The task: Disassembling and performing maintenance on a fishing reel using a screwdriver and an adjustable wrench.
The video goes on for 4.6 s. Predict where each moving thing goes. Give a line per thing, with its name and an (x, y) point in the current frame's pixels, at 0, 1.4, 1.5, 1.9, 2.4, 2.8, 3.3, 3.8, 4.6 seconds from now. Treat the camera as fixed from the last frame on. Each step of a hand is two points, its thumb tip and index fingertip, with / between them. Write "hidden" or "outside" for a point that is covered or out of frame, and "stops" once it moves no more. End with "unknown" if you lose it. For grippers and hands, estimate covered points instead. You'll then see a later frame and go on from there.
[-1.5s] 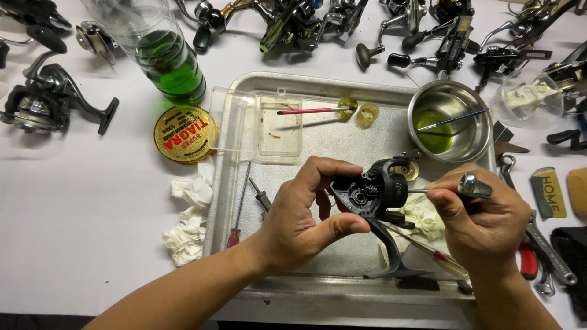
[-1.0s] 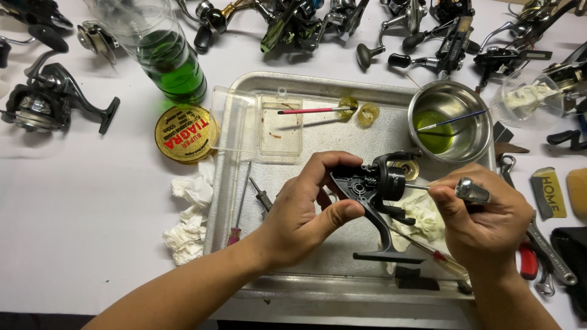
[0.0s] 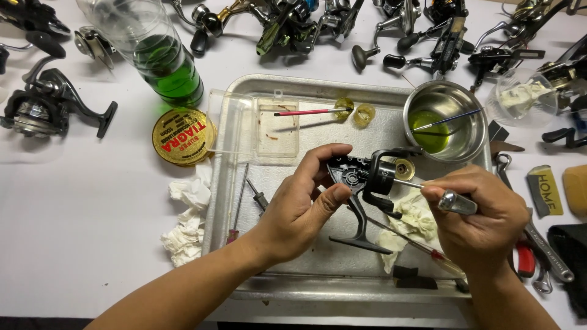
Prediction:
black spinning reel body: (364, 181) (357, 197) (357, 197) (356, 199) (360, 200) (360, 201) (354, 193) (327, 172) (306, 161)
chrome box-end wrench: (457, 204) (442, 197) (439, 197) (427, 184) (416, 172) (416, 171) (434, 191) (453, 176) (436, 210)
left hand: (346, 190)/(347, 148) (342, 181)/(362, 173) (340, 179)/(360, 174) (339, 178)/(356, 181) (340, 184)/(349, 183) (340, 180)/(349, 185) (333, 166)/(355, 174) (301, 149)/(329, 151) (268, 128)/(326, 137)
right hand: (426, 192)/(429, 192) (417, 194)/(422, 201) (415, 193)/(421, 202) (414, 189)/(420, 201) (409, 184)/(407, 188) (408, 184)/(404, 186) (420, 196)/(414, 191) (477, 184)/(455, 180) (424, 215)/(412, 212)

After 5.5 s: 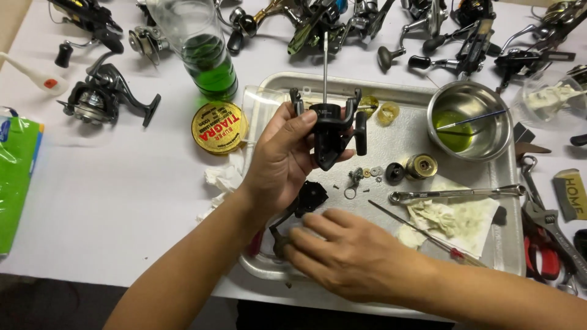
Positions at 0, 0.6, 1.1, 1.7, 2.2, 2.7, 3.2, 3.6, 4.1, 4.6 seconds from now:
black spinning reel body: (330, 131) (321, 126) (312, 119) (329, 127) (367, 127) (373, 144) stops
screwdriver with magenta handle: (256, 241) hidden hidden (368, 216) (482, 127) (401, 225) (396, 231) (403, 226) (407, 219) (409, 217)
left hand: (314, 116)/(313, 111) (323, 136)/(323, 100) (315, 126)/(309, 98) (315, 105)/(332, 96) (340, 93)/(387, 111) (356, 125)/(390, 135) (358, 125)/(400, 143) (357, 123)/(393, 143) (357, 123)/(387, 139) (358, 127)/(389, 138)
right hand: (297, 255)/(287, 245) (258, 255)/(257, 252) (253, 253)/(249, 245) (403, 243)/(387, 223) (487, 178)/(470, 142) (408, 249)/(404, 247) (407, 256)/(411, 257) (412, 257)/(414, 253) (429, 244)/(412, 249) (435, 245)/(415, 247)

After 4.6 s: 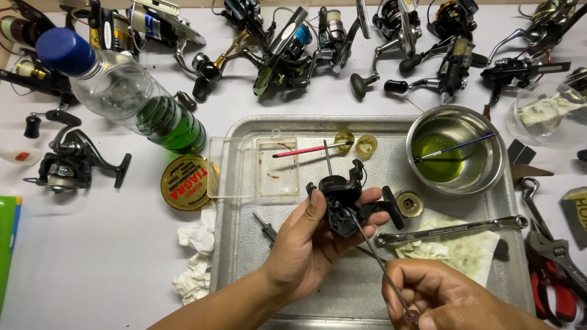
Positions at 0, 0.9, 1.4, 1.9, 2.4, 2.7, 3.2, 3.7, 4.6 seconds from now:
black spinning reel body: (343, 204) (338, 224) (338, 220) (338, 220) (338, 220) (340, 217) (340, 208) (341, 209) (345, 208)
screwdriver with magenta handle: (388, 278) (384, 297) (386, 294) (386, 294) (386, 294) (390, 284) (388, 279) (387, 278) (383, 282)
left hand: (319, 188)/(359, 189) (312, 199)/(348, 200) (316, 196)/(349, 196) (317, 195)/(347, 195) (318, 196)/(347, 197) (317, 189)/(357, 194) (314, 183)/(366, 194) (316, 184)/(367, 192) (321, 197)/(347, 183)
right hand: (413, 320)/(398, 310) (438, 298)/(407, 325) outside/(403, 328) outside/(404, 328) outside (407, 327)/(402, 315) (411, 316)/(395, 309) (412, 310)/(394, 305) (407, 314)/(391, 309)

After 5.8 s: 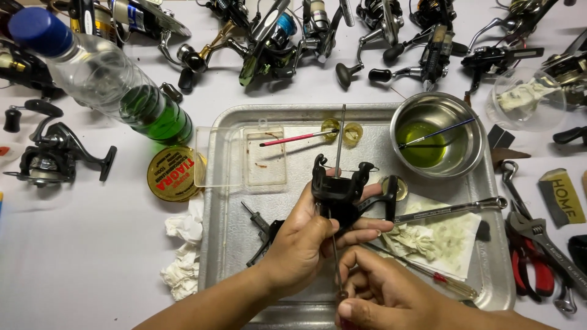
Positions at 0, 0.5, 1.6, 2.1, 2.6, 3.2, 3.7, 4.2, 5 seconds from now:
black spinning reel body: (339, 197) (335, 201) (336, 200) (332, 201) (323, 205) (324, 202) (321, 202) (325, 204) (320, 208)
screwdriver with magenta handle: (338, 275) (341, 285) (350, 281) (347, 282) (341, 283) (339, 280) (337, 279) (338, 279) (341, 285)
left hand: (341, 221)/(352, 183) (341, 234)/(353, 187) (320, 196)/(355, 180) (307, 178)/(347, 184) (302, 170)/(336, 190) (293, 172)/(329, 183) (300, 178)/(327, 168) (310, 182)/(323, 190) (314, 190)/(323, 179)
right hand: (340, 306)/(341, 288) (347, 322)/(339, 304) (362, 323)/(350, 308) (356, 317)/(349, 304) (345, 309)/(338, 299) (343, 305)/(337, 296) (343, 306)/(336, 296) (344, 308)/(335, 298) (355, 321)/(344, 310)

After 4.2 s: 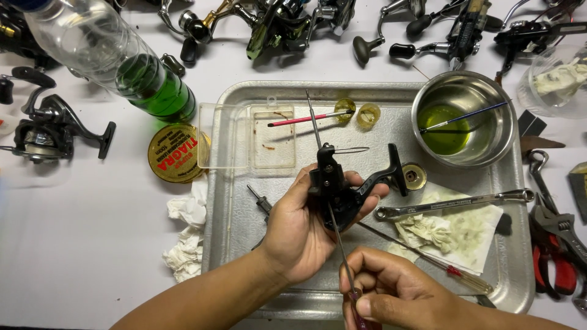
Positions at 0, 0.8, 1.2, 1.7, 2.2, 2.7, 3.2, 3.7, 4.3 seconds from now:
black spinning reel body: (337, 192) (331, 196) (338, 189) (351, 181) (389, 264) (392, 229) (399, 202) (400, 211) (403, 206)
screwdriver with magenta handle: (349, 272) (352, 279) (354, 270) (331, 257) (293, 308) (301, 269) (322, 270) (341, 270) (361, 219)
left hand: (322, 168)/(335, 178) (325, 177)/(335, 165) (306, 169)/(356, 163) (347, 195)/(354, 161) (373, 265)/(394, 222) (359, 198)/(385, 202) (379, 261)/(349, 164) (330, 275)/(344, 274) (372, 221)/(344, 199)
right hand: (355, 303)/(345, 292) (367, 319)/(353, 304) (361, 296)/(353, 290) (365, 281)/(358, 258) (399, 265)/(377, 222) (406, 251)/(417, 195) (418, 229)/(426, 180) (412, 246)/(421, 186) (433, 238)/(412, 189)

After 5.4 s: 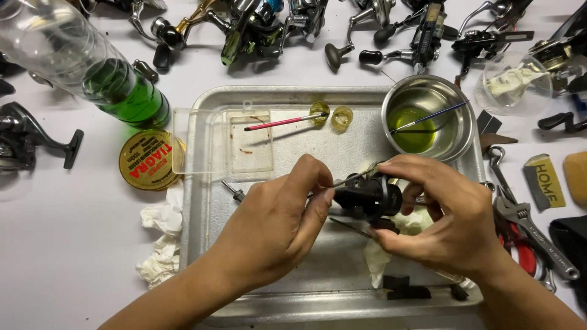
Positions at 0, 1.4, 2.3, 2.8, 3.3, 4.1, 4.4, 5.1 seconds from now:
black spinning reel body: (369, 197) (356, 229) (357, 222) (359, 220) (366, 227) (364, 228) (347, 237) (353, 211)
screwdriver with magenta handle: (328, 188) (295, 190) (296, 143) (294, 157) (298, 194) (294, 186) (288, 179) (287, 165)
left hand: (331, 197)/(325, 189) (322, 195)/(326, 198) (283, 171)/(306, 167) (302, 193)/(308, 164) (327, 219)/(321, 205) (317, 192)/(304, 186) (316, 188)/(300, 184) (296, 161)/(307, 168)
right hand: (374, 227)/(388, 168) (378, 227)/(345, 209) (385, 215)/(347, 205) (384, 212)/(346, 205) (388, 202)/(344, 211) (388, 249)/(357, 197) (360, 271)/(353, 211) (380, 226)/(359, 181)

